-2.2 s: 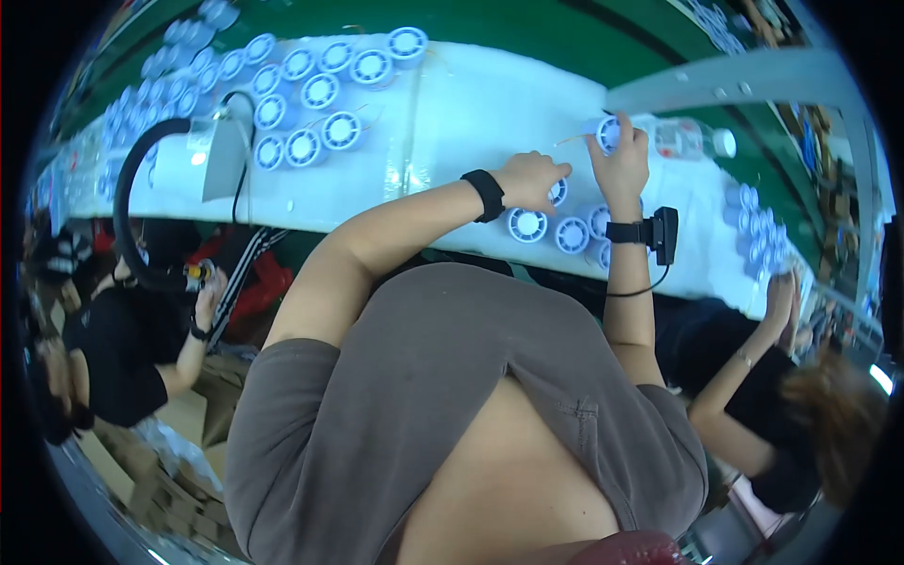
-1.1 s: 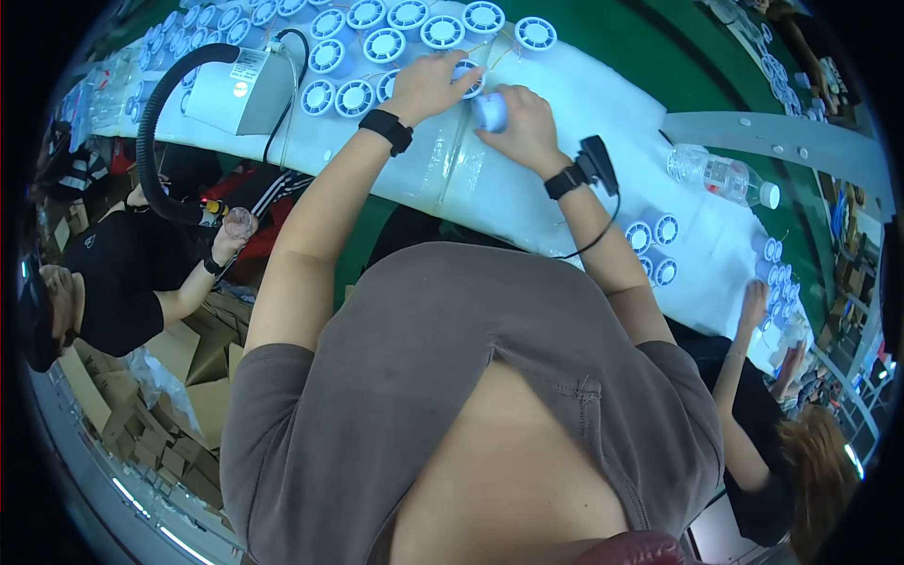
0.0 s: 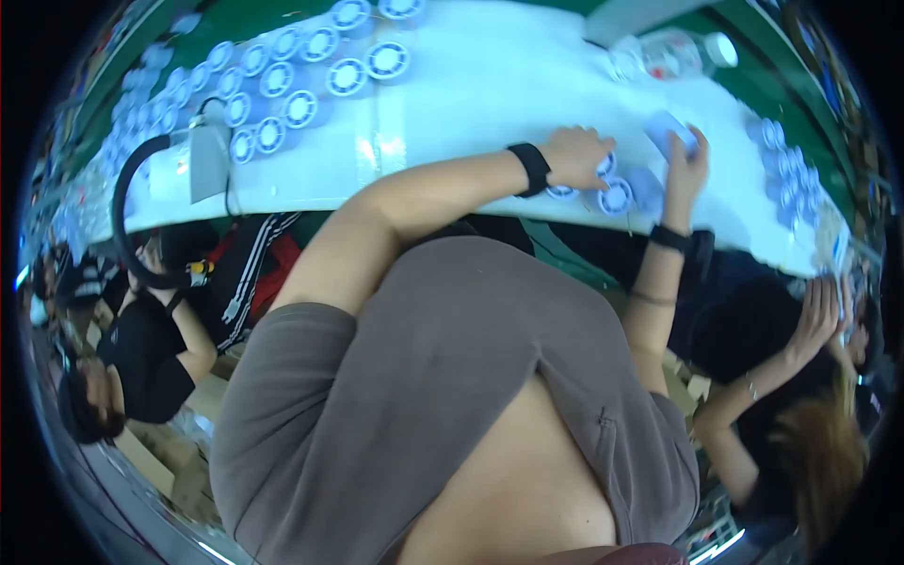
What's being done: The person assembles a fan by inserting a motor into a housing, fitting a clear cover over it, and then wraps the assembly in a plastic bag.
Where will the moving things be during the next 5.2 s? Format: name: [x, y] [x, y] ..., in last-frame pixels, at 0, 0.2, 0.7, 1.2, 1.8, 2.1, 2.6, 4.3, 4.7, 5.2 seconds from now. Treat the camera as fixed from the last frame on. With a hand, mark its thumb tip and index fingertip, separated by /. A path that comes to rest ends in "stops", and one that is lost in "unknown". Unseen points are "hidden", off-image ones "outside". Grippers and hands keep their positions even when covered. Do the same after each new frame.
blue fan housing: [603, 162] [598, 164] [457, 92] [392, 121] [352, 121] stops
blue fan housing: [670, 136] [694, 142] [634, 114] [518, 37] [472, 34] stops
blue fan housing: [561, 185] [561, 185] [561, 185] [561, 185] [561, 185] [561, 185] [491, 115] hidden hidden hidden
blue fan housing: [646, 188] [646, 188] [646, 188] [646, 188] [646, 188] [668, 164] [522, 69] hidden hidden hidden
left hand: [603, 187]/[606, 145] [597, 185]/[605, 146] [430, 69]/[478, 86] [349, 110]/[388, 106] [390, 119]/[354, 86] [558, 194]/[581, 147] [501, 135]/[503, 98] outside [352, 443]/[356, 455] [356, 447]/[360, 453]
right hand: [672, 134]/[684, 127] [716, 148]/[698, 123] [636, 97]/[584, 81] [533, 19]/[535, 21] [672, 115]/[685, 105] [664, 177]/[685, 156] [525, 92]/[531, 58] [266, 500]/[258, 498] [298, 443]/[298, 441] [338, 431]/[335, 426]

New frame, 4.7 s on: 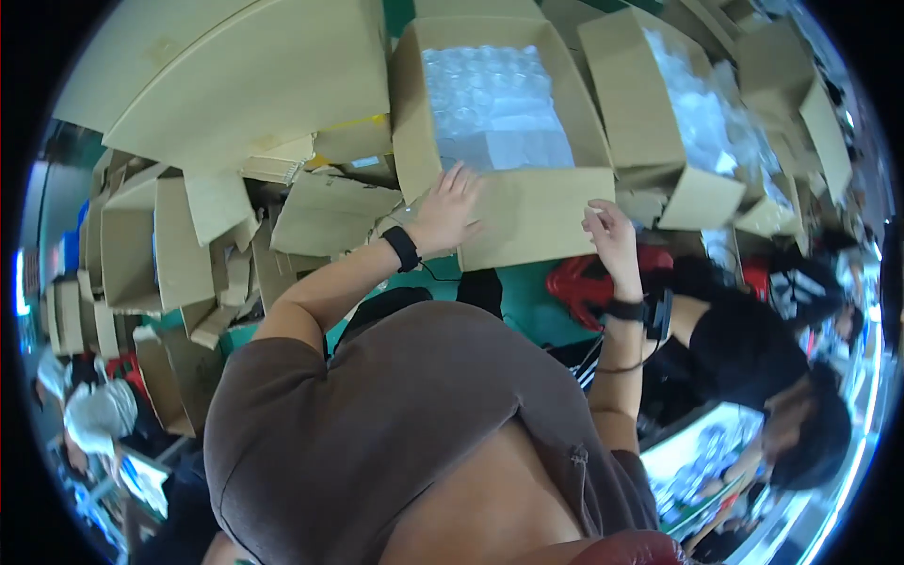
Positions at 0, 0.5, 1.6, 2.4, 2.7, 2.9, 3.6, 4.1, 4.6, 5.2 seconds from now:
clear plastic cover: hidden hidden [474, 201] [550, 403] [461, 515] [406, 534] [403, 529] [395, 540] [400, 556] hidden
clear plastic cover: hidden hidden [462, 203] [475, 389] [432, 495] [409, 525] [403, 519] [402, 531] [417, 532] [416, 537]
clear plastic cover: hidden hidden hidden [485, 435] [384, 526] [347, 532] [365, 560] stops
bunch of clear plastic bags: hidden hidden [469, 196] [520, 403] [448, 510] [407, 535] [404, 529] [404, 541] [401, 551] [410, 541]
left hand: [488, 216]/[483, 180] [482, 193]/[476, 172] [450, 170]/[483, 174] [552, 395]/[517, 436] [469, 521]/[436, 529] [426, 549]/[401, 550] [401, 535]/[391, 531] [399, 552]/[386, 541] [422, 549]/[406, 540] [441, 540]/[420, 526]
right hand: [588, 213]/[588, 202] [525, 85]/[530, 90] [486, 89]/[500, 91] [475, 444]/[482, 440] [375, 533]/[373, 531] [342, 536]/[336, 537] [388, 533]/[387, 530] [385, 550]/[387, 548] outside [412, 555]/[415, 557]

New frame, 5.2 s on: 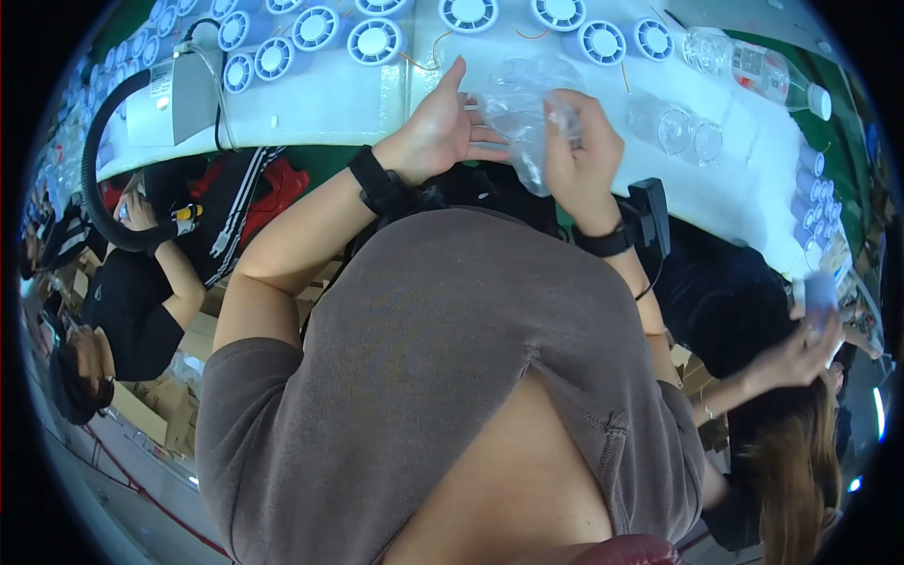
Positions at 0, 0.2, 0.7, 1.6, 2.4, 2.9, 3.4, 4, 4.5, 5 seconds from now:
clear plastic cover: [516, 110] [517, 108] [540, 99] [558, 120] stops
clear plastic cover: [667, 127] [667, 127] [667, 127] [667, 127] [655, 140] [654, 149] [672, 156] [654, 138] stops
clear plastic cover: [703, 140] [703, 140] [703, 140] [703, 140] [703, 140] [703, 140] [703, 140] [703, 140] [707, 150] [716, 158]
bunch of clear plastic bags: [528, 124] [533, 125] [563, 129] [490, 153] [606, 187] [602, 194] [586, 178] [575, 164] [641, 210] [699, 201]
left hand: [471, 62]/[509, 91] [484, 51]/[519, 88] [490, 48]/[524, 88] [503, 115]/[520, 121] [638, 127]/[645, 161] [627, 166]/[611, 179] [619, 141]/[620, 145] [588, 111]/[616, 126] [683, 165]/[660, 182] [718, 160]/[696, 169]
right hand: [540, 113]/[541, 94] [555, 96]/[551, 90] [595, 106]/[588, 109] [643, 149]/[658, 133] [674, 139]/[655, 129] [690, 152]/[682, 143] [733, 158]/[718, 144] [703, 189]/[714, 168] [741, 165]/[734, 159] [728, 139]/[722, 136]

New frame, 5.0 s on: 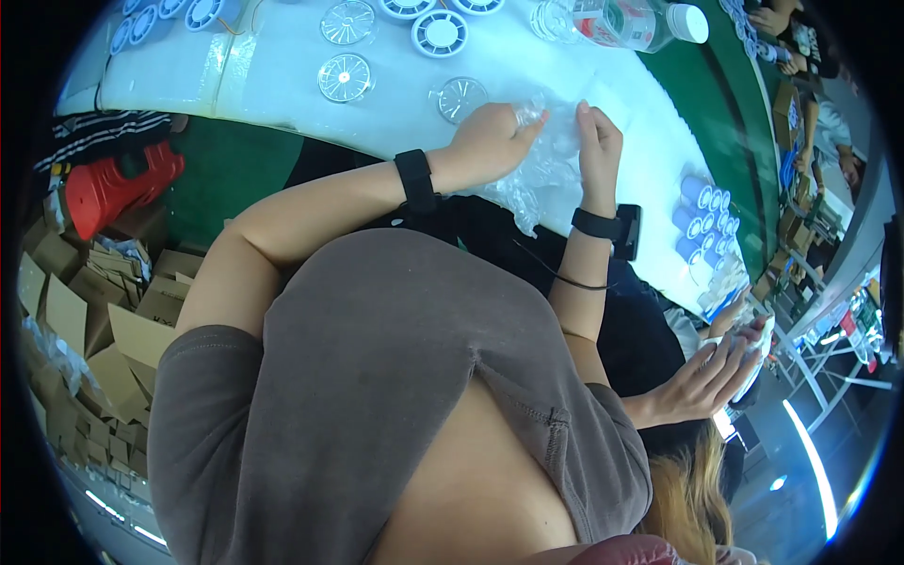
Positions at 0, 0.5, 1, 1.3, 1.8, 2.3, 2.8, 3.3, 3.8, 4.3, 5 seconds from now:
clear plastic cover: [557, 130] [527, 115] [545, 133] [532, 97] [460, 70] [360, 40] [387, 55] [421, 52] [340, 27] hidden hidden
bunch of clear plastic bags: [525, 177] [474, 184] [493, 183] [513, 165] [487, 144] [419, 130] [433, 140] [447, 157] [417, 160] [96, 326] [72, 351]
left hand: [551, 125]/[527, 142] [506, 129]/[473, 160] [541, 96]/[549, 126] [541, 98]/[531, 101] [487, 77]/[492, 93] [396, 53]/[418, 63] [418, 60]/[436, 75] [480, 114]/[469, 65] [403, 90]/[431, 79] [87, 342]/[80, 315] [193, 409]/[182, 399]
right hand: [579, 113]/[574, 113] [525, 123]/[537, 89] [555, 138]/[563, 92] [557, 123]/[579, 84] [568, 98]/[584, 84] [597, 89]/[582, 84] [617, 70]/[593, 75] [632, 65]/[607, 75] [405, 127]/[425, 63] [104, 330]/[79, 319] [68, 366]/[61, 369]

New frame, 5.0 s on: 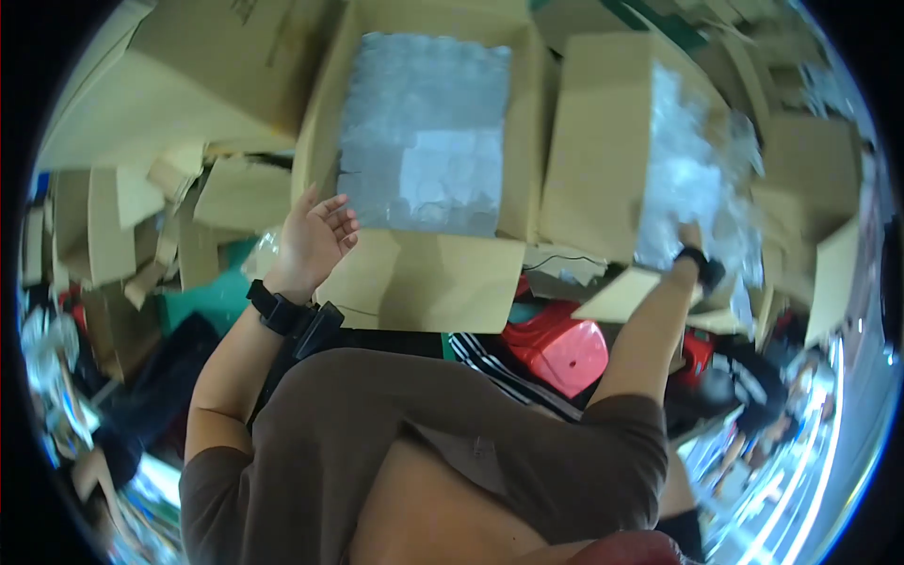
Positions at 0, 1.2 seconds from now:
left hand: [313, 187]/[343, 198] [292, 242]/[331, 236]
right hand: [712, 206]/[734, 214] [338, 275]/[331, 257]

